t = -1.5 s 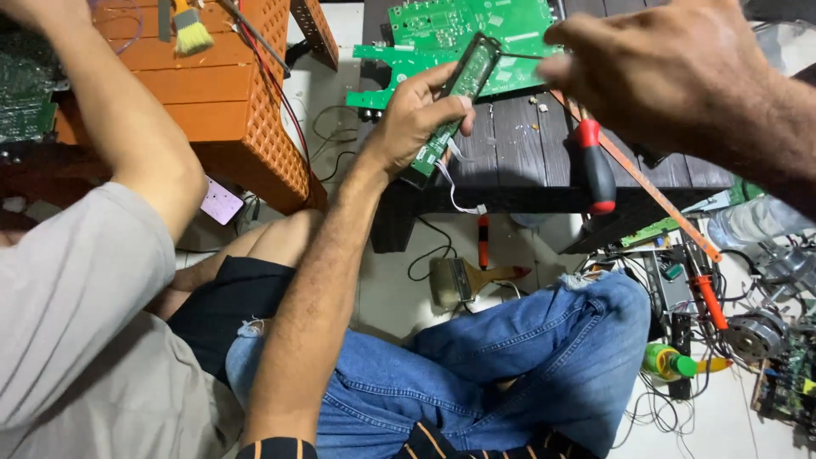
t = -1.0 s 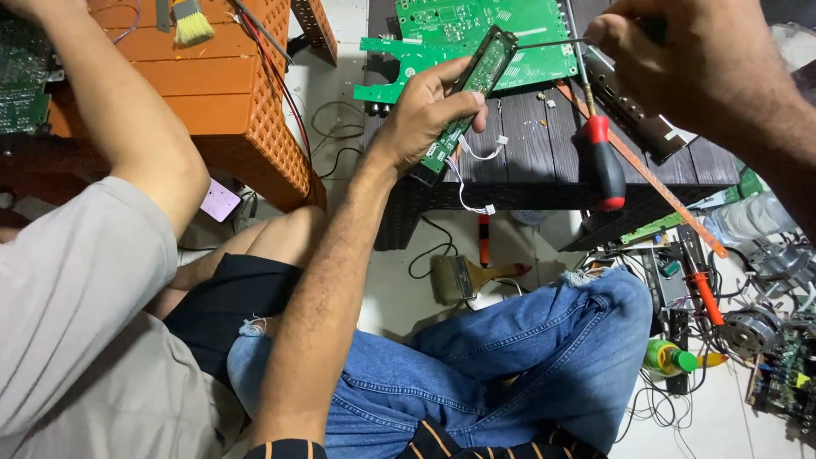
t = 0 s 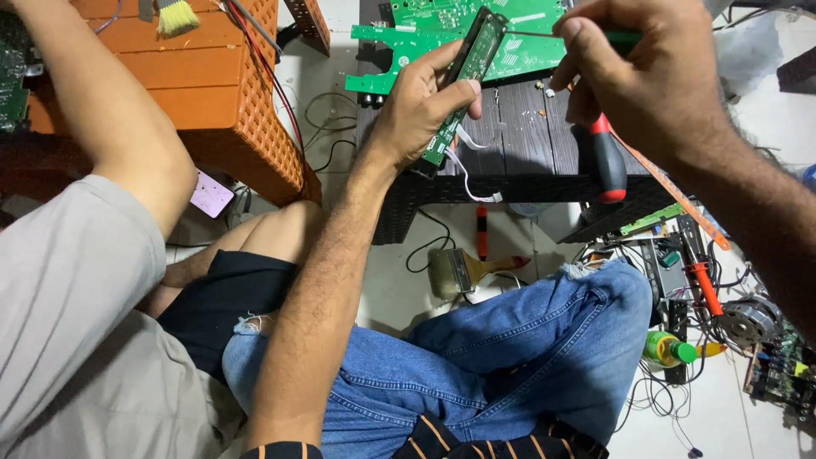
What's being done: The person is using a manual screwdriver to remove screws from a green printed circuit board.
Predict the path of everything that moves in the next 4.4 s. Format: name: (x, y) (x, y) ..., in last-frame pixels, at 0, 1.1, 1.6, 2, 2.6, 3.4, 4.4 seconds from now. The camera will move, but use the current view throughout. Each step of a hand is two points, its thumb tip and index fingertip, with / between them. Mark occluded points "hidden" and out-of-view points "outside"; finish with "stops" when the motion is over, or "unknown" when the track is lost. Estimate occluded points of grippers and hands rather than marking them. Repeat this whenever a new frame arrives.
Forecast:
green-handled screwdriver: (576, 37) (562, 47) (575, 66) (587, 48) (582, 45) (599, 49) (578, 48)
right hand: (566, 32)/(566, 36) (555, 52)/(552, 54) (585, 73)/(569, 57) (587, 40)/(599, 39) (575, 40)/(578, 47) (617, 38)/(593, 17) (577, 40)/(609, 80)

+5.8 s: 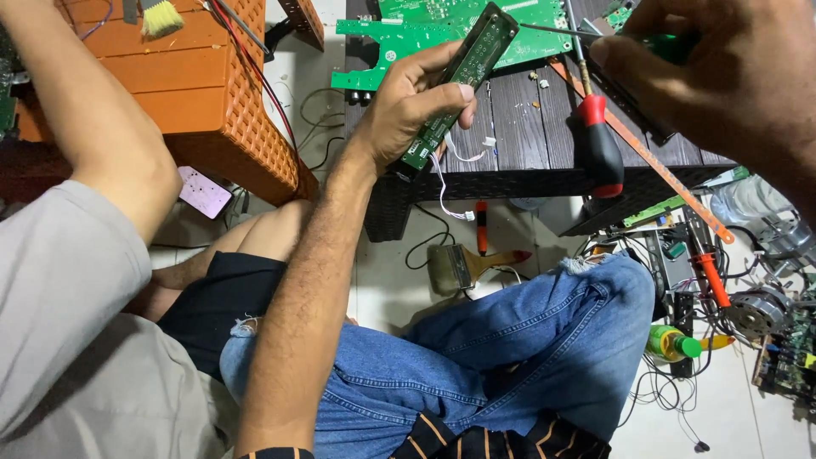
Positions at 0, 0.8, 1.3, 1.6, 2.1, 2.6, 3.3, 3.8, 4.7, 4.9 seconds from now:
green-handled screwdriver: (607, 37) (596, 46) (594, 46) (590, 52) (580, 53) stops
left hand: (470, 94)/(491, 43) (465, 95)/(483, 38) (465, 93)/(481, 33) (466, 90)/(484, 35) (464, 86)/(484, 51) (464, 85)/(478, 84) (465, 85)/(479, 86) (468, 86)/(475, 91) (473, 104)/(473, 105) (475, 98)/(474, 101)
right hand: (607, 55)/(633, 56) (599, 47)/(635, 80) (595, 47)/(635, 75) (590, 59)/(624, 76) (582, 54)/(586, 57) (577, 58)/(579, 55) (575, 59)/(580, 51) (576, 63)/(581, 64) (606, 68)/(577, 47) (583, 59)/(584, 50)

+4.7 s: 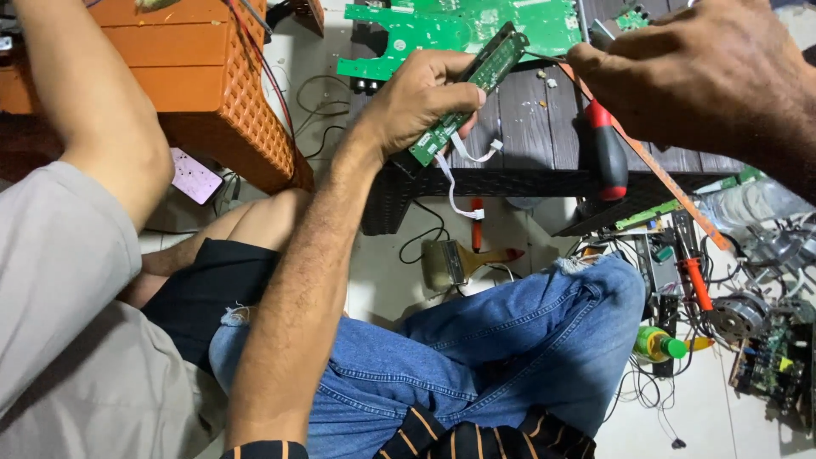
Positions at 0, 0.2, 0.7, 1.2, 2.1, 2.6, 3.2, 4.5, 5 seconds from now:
green-handled screwdriver: (581, 62) (584, 59) (603, 23) (596, 43) (599, 44) (595, 48) (597, 51) (597, 63) (583, 73)
left hand: (482, 102)/(481, 102) (484, 96)/(482, 99) (482, 88)/(482, 96) (480, 82)/(484, 86) (480, 95)/(480, 100) (480, 98)/(473, 103) (482, 97)/(478, 101) (479, 92)/(484, 93) (483, 93)/(479, 99)
right hand: (613, 73)/(585, 51) (591, 63)/(592, 54) outside/(609, 32) (613, 12)/(622, 86) (603, 26)/(626, 85) (606, 40)/(637, 64) (608, 62)/(624, 47) (601, 69)/(613, 61) (588, 80)/(587, 80)

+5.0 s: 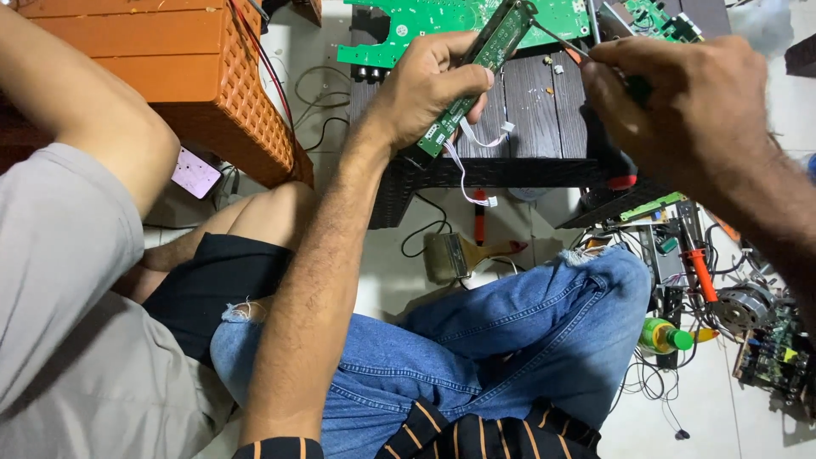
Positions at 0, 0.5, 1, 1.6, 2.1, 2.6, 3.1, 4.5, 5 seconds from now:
green-handled screwdriver: (594, 60) (584, 56) (593, 52) (588, 47) (589, 49) (580, 44) (599, 44) (627, 27) (623, 29)
right hand: (600, 68)/(598, 67) (584, 54)/(579, 52) (625, 55)/(602, 39) (584, 40)/(576, 52) (590, 47)/(630, 65) (591, 41)/(603, 65) (596, 22)/(596, 50) (649, 25)/(674, 59) (642, 8)/(652, 63)

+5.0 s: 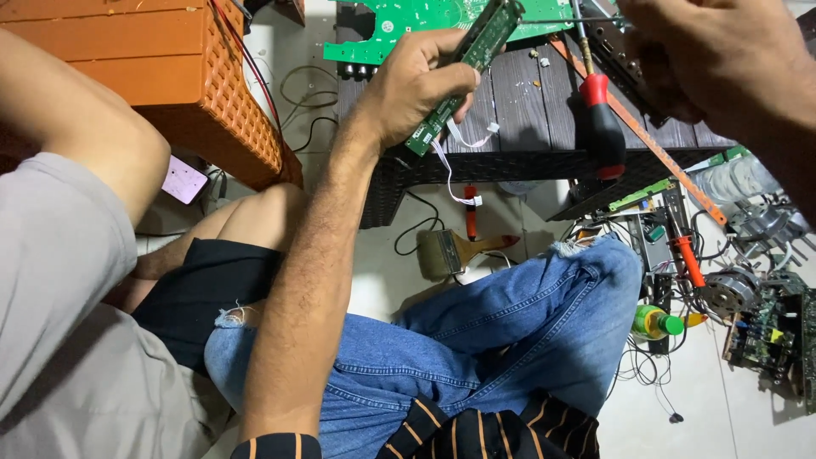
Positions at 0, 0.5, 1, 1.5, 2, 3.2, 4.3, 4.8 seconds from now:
green-handled screwdriver: (612, 19) (608, 10) (611, 23) (585, 42) (598, 40) (606, 14) (597, 11) (597, 3)
left hand: (477, 77)/(477, 81) (478, 84)/(474, 91) (472, 79)/(489, 68) (477, 76)/(492, 61) (478, 85)/(500, 66) (474, 80)/(498, 61) stops
right hand: outside/(642, 54) (629, 10)/(643, 27) (617, 10)/(630, 51) (578, 44)/(590, 60) (615, 64)/(611, 43) (624, 17)/(646, 66) (605, 13)/(622, 27) outside/(615, 19)

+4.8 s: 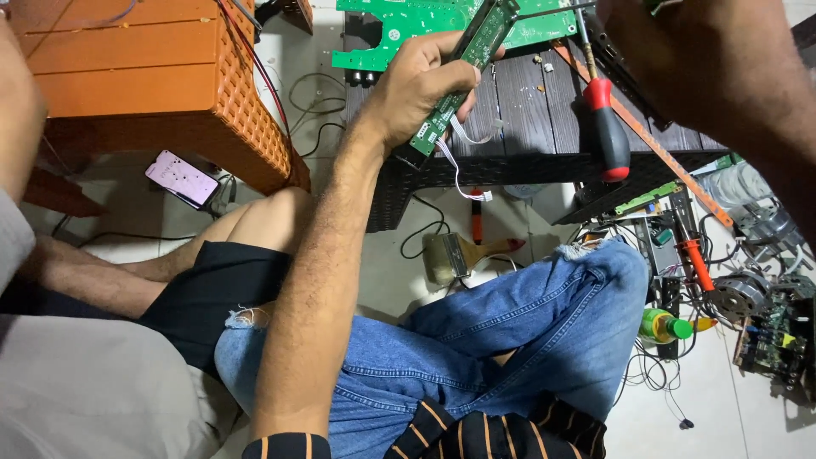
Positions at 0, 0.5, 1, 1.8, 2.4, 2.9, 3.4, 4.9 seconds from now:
green-handled screwdriver: (593, 5) (582, 3) (570, 4) (577, 7) (583, 9) (589, 53) (534, 41) (593, 7)
left hand: (475, 76)/(494, 59) (475, 76)/(498, 59) (478, 77)/(495, 60) (476, 74)/(494, 55) (474, 77)/(494, 58) (472, 75)/(494, 56) (474, 75)/(476, 83) (472, 76)/(495, 13)
right hand: outside/(610, 20) (610, 6)/(614, 15) outside/(618, 13) outside/(624, 15) (612, 0)/(625, 45) (580, 17)/(599, 26) (518, 16)/(527, 24) outside/(604, 22)

